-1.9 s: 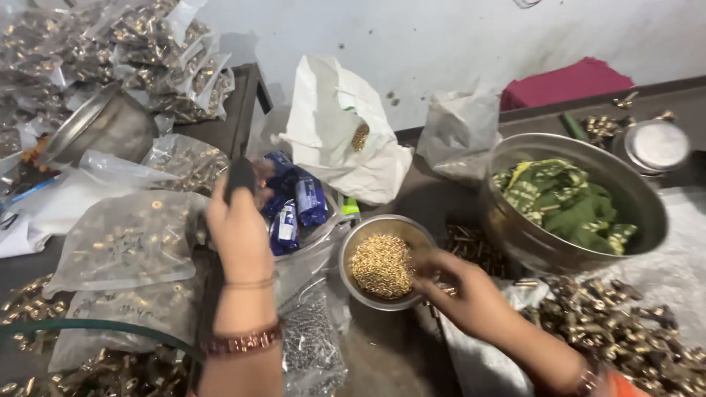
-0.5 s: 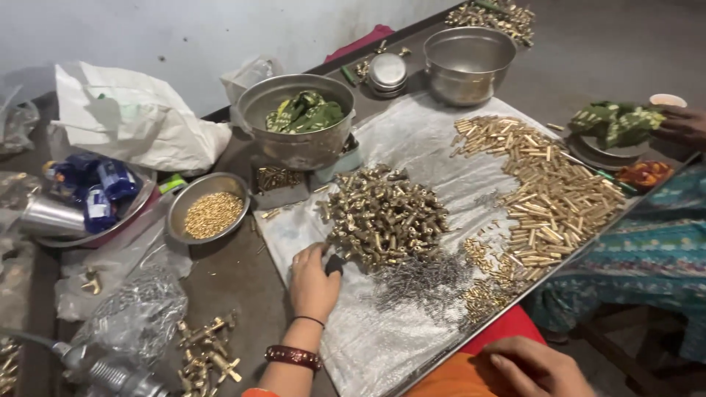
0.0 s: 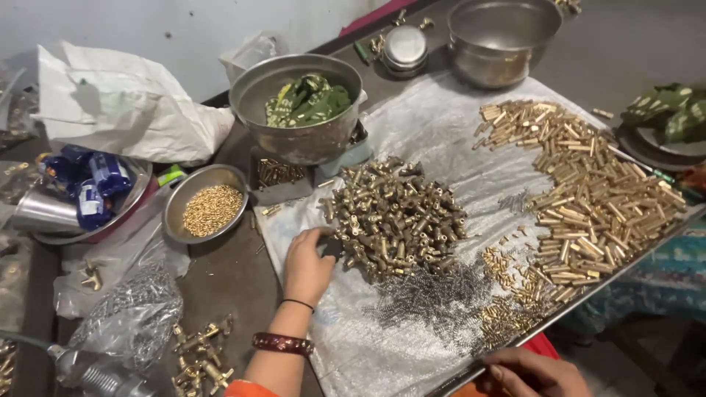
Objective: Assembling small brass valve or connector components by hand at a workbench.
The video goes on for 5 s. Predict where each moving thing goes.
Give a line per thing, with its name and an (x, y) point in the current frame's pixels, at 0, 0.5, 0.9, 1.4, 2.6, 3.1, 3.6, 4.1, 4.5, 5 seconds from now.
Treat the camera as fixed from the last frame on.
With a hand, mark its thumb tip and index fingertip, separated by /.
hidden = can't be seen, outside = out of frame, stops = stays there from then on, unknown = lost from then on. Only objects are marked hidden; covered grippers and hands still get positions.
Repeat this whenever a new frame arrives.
brass valve body: hidden (316, 258) (382, 257) (471, 364) (511, 371) (503, 377) (511, 384) (500, 372) (506, 368) (516, 377)
brass spindle rod: hidden hidden hidden hidden hidden hidden hidden hidden (559, 350) (522, 363)
left hand: (328, 255)/(330, 232) (302, 267)/(307, 248) (349, 253)/(364, 251) (500, 379)/(493, 358) outside/(524, 379) outside/(519, 386) outside/(517, 387) outside/(519, 372) (511, 395)/(514, 367) outside/(516, 381)
right hand: (495, 368)/(491, 360) (615, 309)/(599, 299) (572, 323)/(559, 296) (593, 324)/(582, 306) (547, 387)/(534, 371) (539, 386)/(543, 384) (537, 392)/(541, 387) outside/(705, 288) (561, 361)/(559, 349) (537, 351)/(528, 350)

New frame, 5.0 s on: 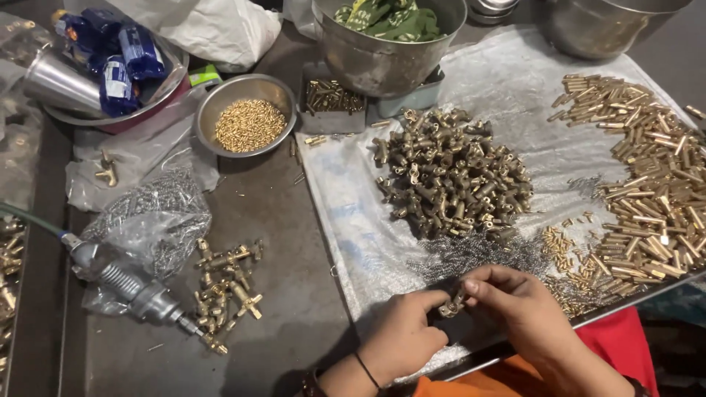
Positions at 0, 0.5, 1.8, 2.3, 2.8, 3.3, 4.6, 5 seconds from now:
brass valve body: (450, 308) (450, 315) (424, 293) (427, 295) hidden hidden hidden hidden
brass valve body: hidden hidden hidden hidden hidden (525, 195) (433, 309) (435, 303)
left hand: (441, 333)/(450, 312) (449, 339)/(463, 326) (417, 256)/(437, 291) (421, 276)/(442, 292) (440, 302)/(448, 308) (442, 305)/(454, 298) (447, 329)/(453, 311) (439, 328)/(456, 300)
right hand: (473, 284)/(466, 285) (466, 304)/(460, 301) (474, 292)/(472, 278) (450, 302)/(448, 286) (493, 254)/(492, 243) (538, 203)/(539, 195) (456, 312)/(461, 304) (476, 296)/(475, 282)

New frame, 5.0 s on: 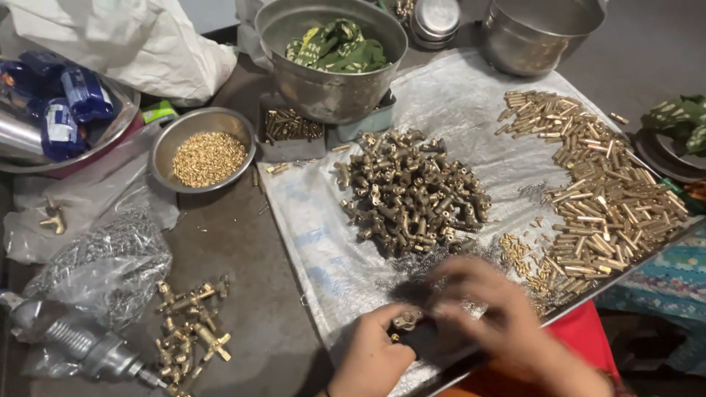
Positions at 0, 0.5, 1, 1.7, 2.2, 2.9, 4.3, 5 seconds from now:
brass valve body: (405, 321) (409, 320) (414, 316) (403, 331) (389, 316) hidden hidden hidden
brass valve body: hidden hidden hidden hidden hidden hidden (391, 304) (403, 324)
left hand: (410, 346)/(424, 316) (416, 341)/(425, 324) (415, 338)/(426, 317) (406, 309)/(424, 320) (384, 279)/(401, 318) (398, 308)/(405, 323) (409, 318)/(416, 312) (421, 330)/(418, 317)
right hand: (441, 311)/(439, 297) (535, 224)/(545, 219) (432, 293)/(424, 290) (517, 214)/(513, 202) (474, 247)/(469, 236) (424, 324)/(417, 300) (475, 257)/(462, 235) (421, 320)/(423, 305)

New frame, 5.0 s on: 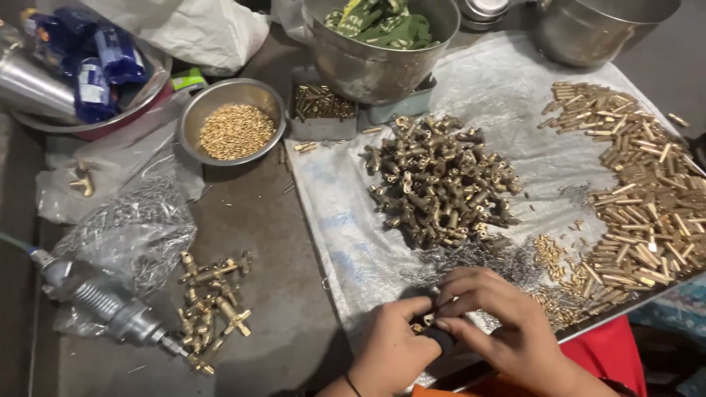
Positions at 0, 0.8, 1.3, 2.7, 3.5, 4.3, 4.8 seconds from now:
brass valve body: (425, 323) (420, 304) (424, 307) hidden (409, 307) hidden hidden
brass valve body: hidden hidden hidden hidden hidden (483, 223) (479, 250)
left hand: (443, 332)/(440, 318) (424, 326)/(432, 301) (426, 328)/(433, 307) (423, 318)/(442, 318) (407, 273)/(420, 301) (264, 295)/(245, 270) (437, 323)/(425, 262)
right hand: (447, 323)/(450, 307) (586, 281)/(587, 268) (478, 290)/(466, 270) (537, 212)/(539, 201) (431, 315)/(428, 294) (497, 232)/(499, 213) (505, 260)/(498, 232)

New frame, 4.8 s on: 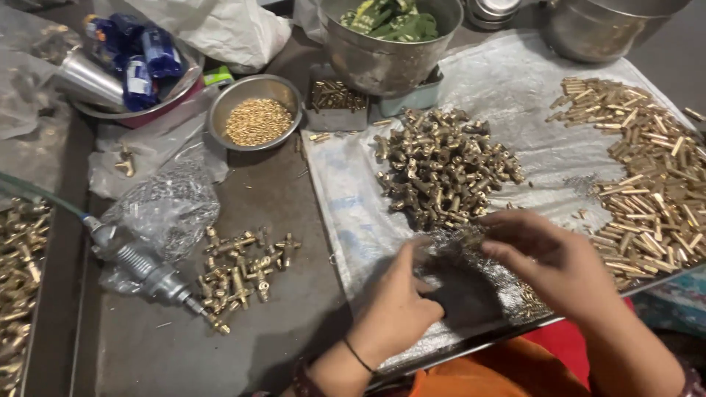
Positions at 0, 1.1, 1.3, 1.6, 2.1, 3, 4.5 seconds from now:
brass valve body: (472, 235) (431, 289) (433, 295) (436, 303) (432, 294) (433, 299) hidden
left hand: (432, 302)/(423, 247) (422, 313)/(438, 288) (424, 317)/(437, 290) (432, 322)/(448, 306) (427, 319)/(455, 300) (425, 321)/(448, 296) (421, 282)/(436, 294)
right hand: (496, 244)/(491, 218) (464, 291)/(465, 280) (462, 292)/(453, 282) (451, 301)/(448, 291) (614, 227)/(625, 216) (467, 284)/(456, 272) (524, 203)/(518, 193)

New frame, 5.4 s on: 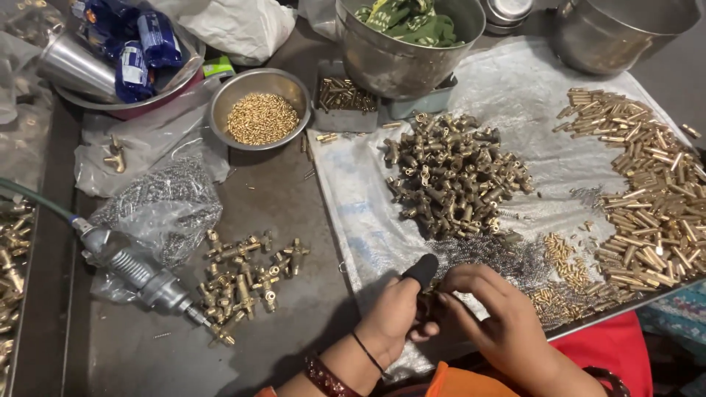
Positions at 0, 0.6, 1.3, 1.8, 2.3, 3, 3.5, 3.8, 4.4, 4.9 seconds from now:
brass valve body: (427, 302) (431, 326) hidden hidden hidden hidden hidden hidden (424, 328) (422, 316)
brass valve body: hidden hidden (507, 291) (446, 303) (444, 306) (446, 297) (446, 306) (448, 304) (439, 305) (432, 289)
left hand: (426, 266)/(438, 297) (438, 288)/(450, 303) (437, 301)/(451, 285) (446, 320)/(460, 300) (442, 326)/(457, 313) (442, 320)/(461, 300) (444, 326)/(459, 312) (445, 328)/(457, 320) (442, 299)/(457, 318) (430, 270)/(447, 304)
right hand: (449, 301)/(451, 285) (477, 292)/(476, 280) (480, 287)/(479, 270) (471, 300)/(465, 287) (515, 262)/(508, 246) (625, 222)/(623, 203) (473, 289)/(462, 279) (474, 298)/(467, 282) (543, 233)/(538, 221) (498, 257)/(493, 237)

